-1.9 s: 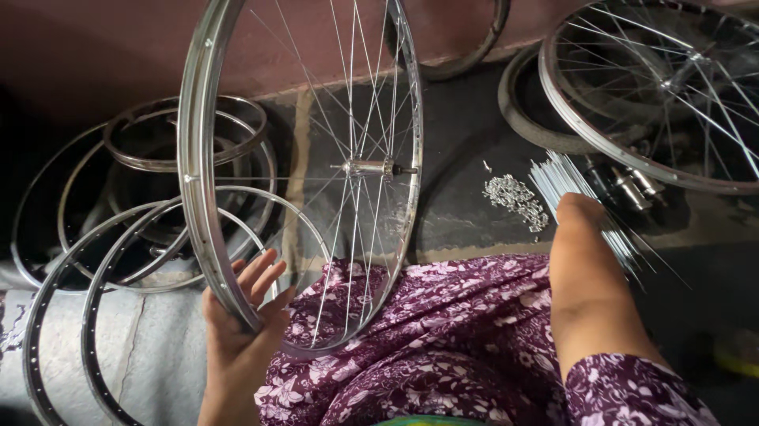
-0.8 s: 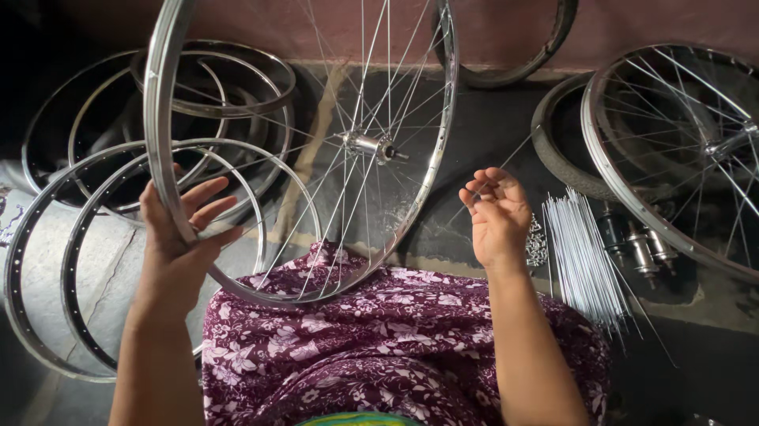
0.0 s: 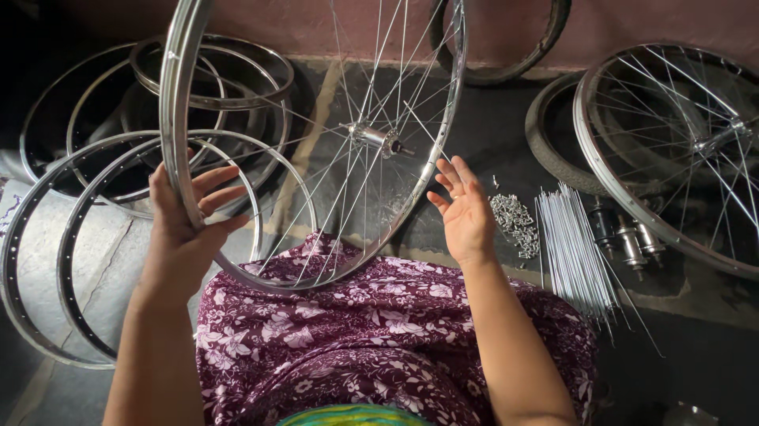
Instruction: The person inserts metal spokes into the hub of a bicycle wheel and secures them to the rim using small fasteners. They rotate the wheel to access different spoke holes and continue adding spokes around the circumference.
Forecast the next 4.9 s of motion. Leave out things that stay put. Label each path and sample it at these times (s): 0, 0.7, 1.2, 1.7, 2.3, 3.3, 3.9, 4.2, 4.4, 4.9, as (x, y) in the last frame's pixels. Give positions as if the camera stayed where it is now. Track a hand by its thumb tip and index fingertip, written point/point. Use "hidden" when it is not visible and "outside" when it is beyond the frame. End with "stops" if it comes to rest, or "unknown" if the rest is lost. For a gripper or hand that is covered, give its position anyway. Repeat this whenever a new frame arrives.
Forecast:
partly laced silver bicycle wheel: (371, 136) (372, 134) (368, 135) (374, 137) (387, 141) (396, 146) (384, 145) (381, 144) stops
thin metal spoke: (441, 149) (438, 163) (467, 175) (461, 171) (438, 151) (351, 147) (315, 141) (323, 160) (319, 158) (299, 152)
left hand: (230, 225)/(182, 155) (231, 225)/(189, 150) (232, 224)/(180, 153) (233, 231)/(183, 156) (265, 231)/(235, 162) (283, 137)/(298, 138) (237, 132)/(240, 137) (265, 162)/(270, 160) (261, 157)/(272, 158) (236, 150)/(219, 152)
right hand: (475, 183)/(455, 160) (473, 186)/(455, 172) (499, 178)/(490, 178) (488, 176)/(484, 177) (436, 151)/(441, 147) (425, 153)/(430, 145) (413, 152)/(417, 145) (410, 152)/(414, 145) stops

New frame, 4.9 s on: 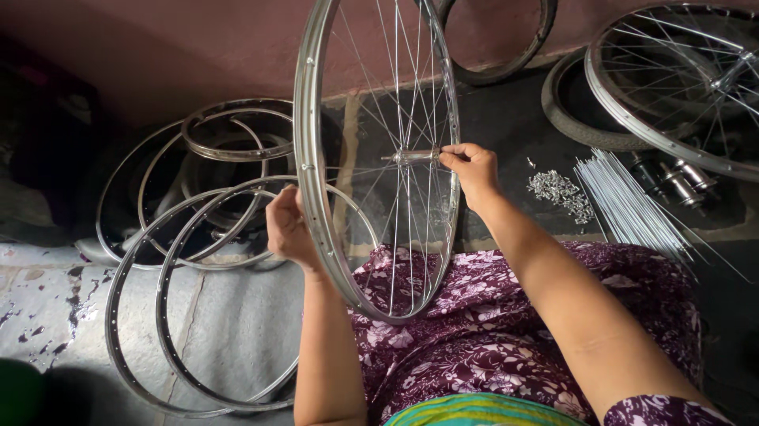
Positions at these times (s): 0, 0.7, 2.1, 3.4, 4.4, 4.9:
thin metal spoke: (359, 173) (367, 168) (367, 166) (373, 173) stops
left hand: (307, 183)/(293, 188) (321, 168)/(320, 153) (335, 153)/(306, 161) (325, 183)/(327, 170) (345, 176)/(335, 167) (340, 177)/(340, 164)

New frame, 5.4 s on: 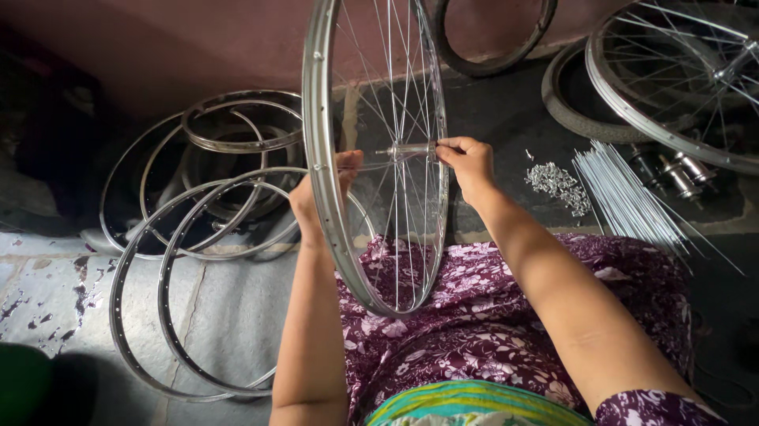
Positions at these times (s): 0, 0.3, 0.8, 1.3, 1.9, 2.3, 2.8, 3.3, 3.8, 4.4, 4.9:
partly laced silver bicycle wheel: (407, 151) (405, 151) (407, 151) (411, 150) (415, 150) (409, 146) (409, 143) (421, 138) (434, 135) (424, 139) (434, 121)
thin metal spoke: (371, 167) (370, 166) (375, 176) (375, 177) (396, 193) (406, 207) (430, 197) (426, 197) (432, 196) (448, 211) (459, 187)
left hand: (343, 169)/(346, 159) (332, 166)/(340, 154) (365, 218)/(324, 159) (365, 217)/(338, 177) (367, 229)/(352, 194) (353, 226)/(334, 193) (380, 274)/(359, 239) (351, 213)/(332, 153) (369, 242)/(361, 218) (358, 198)/(357, 173) (365, 191)/(362, 158)
right hand: (437, 150)/(438, 142) (434, 145)/(436, 136) (390, 181)/(395, 168) (387, 178)/(391, 170) (402, 178)/(398, 175) (407, 201)/(396, 196) (437, 173)/(427, 169) (424, 172)/(412, 166) (413, 179)/(403, 171) (559, 166)/(554, 156) (540, 201)/(533, 202)

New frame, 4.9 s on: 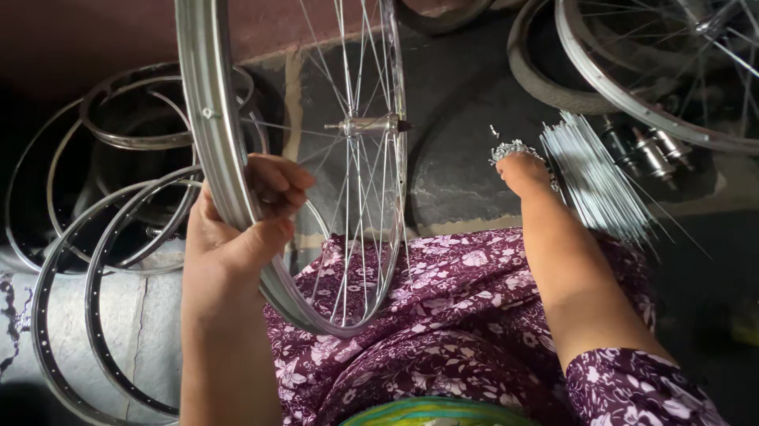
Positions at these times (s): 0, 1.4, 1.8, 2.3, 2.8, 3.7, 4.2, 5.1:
partly laced silver bicycle wheel: (364, 125) (376, 141) (357, 152) (372, 139) (368, 141) (365, 150) (363, 150) (359, 154)
small silver spoke nipple: hidden hidden (421, 285) (429, 297) (437, 304) (423, 185) (426, 186) (417, 197)
left hand: (281, 226)/(277, 179) (444, 219)/(437, 199) (404, 217)/(429, 188) (447, 177)/(452, 176) (420, 180)/(425, 176) (430, 168)/(442, 162) (427, 162)/(442, 151) (412, 184)/(426, 171)
right hand: (509, 173)/(502, 173) (426, 309)/(421, 304) (434, 291)/(427, 284) (438, 299)/(432, 293) (446, 303)/(442, 301) (439, 192)/(426, 184) (435, 189)/(428, 184) (428, 219)/(414, 203)

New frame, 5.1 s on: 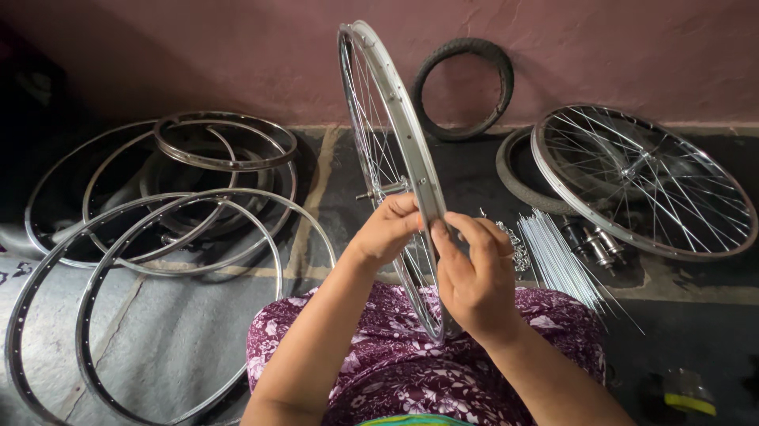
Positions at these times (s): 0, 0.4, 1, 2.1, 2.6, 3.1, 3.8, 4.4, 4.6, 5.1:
small silver spoke nipple: (436, 220) hidden hidden hidden hidden hidden hidden hidden hidden (431, 244)
left hand: (424, 224)/(435, 217) (429, 229)/(440, 228) (426, 229)/(434, 233) (418, 246)/(429, 236) (418, 243)/(428, 236) (419, 240)/(430, 234) (422, 246)/(434, 249) (430, 241)/(439, 233) stops
right hand: (440, 239)/(435, 222) (416, 164)/(420, 118) (363, 114)/(358, 50) (469, 265)/(460, 231) (431, 339)/(435, 299) (431, 337)/(432, 302) (430, 338)/(431, 307) (434, 338)/(436, 308) (443, 324)/(454, 286) (434, 246)/(436, 240)

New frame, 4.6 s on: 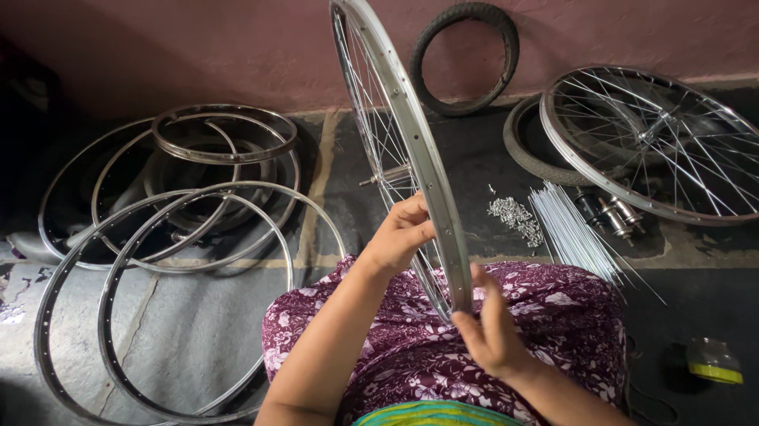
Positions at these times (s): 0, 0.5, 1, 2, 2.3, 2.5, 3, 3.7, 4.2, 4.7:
partly laced silver bicycle wheel: (397, 174) (395, 174) (397, 173) (395, 174) (387, 171) (395, 169) (383, 168) (372, 161) (358, 152) (364, 160)
small silver spoke nipple: hidden (439, 227) (443, 212) hidden hidden hidden hidden hidden hidden hidden
thin metal spoke: hidden hidden hidden hidden hidden hidden hidden hidden (509, 152) (457, 184)
left hand: (439, 226)/(445, 219) (434, 224)/(444, 214) (442, 253)/(446, 218) (457, 262)/(454, 206) (433, 262)/(433, 198) (430, 259)/(403, 208) (346, 283)/(332, 239) (323, 297)/(266, 256) (266, 243)/(242, 187) (239, 252)/(219, 200)
right hand: (457, 305)/(466, 267) (443, 229)/(445, 223) (451, 232)/(448, 222) (457, 236)/(455, 224) (434, 270)/(429, 233) (450, 271)/(436, 236) (557, 243)/(562, 236) (546, 244)/(554, 238) (505, 166)/(503, 154) (475, 182)/(458, 182)

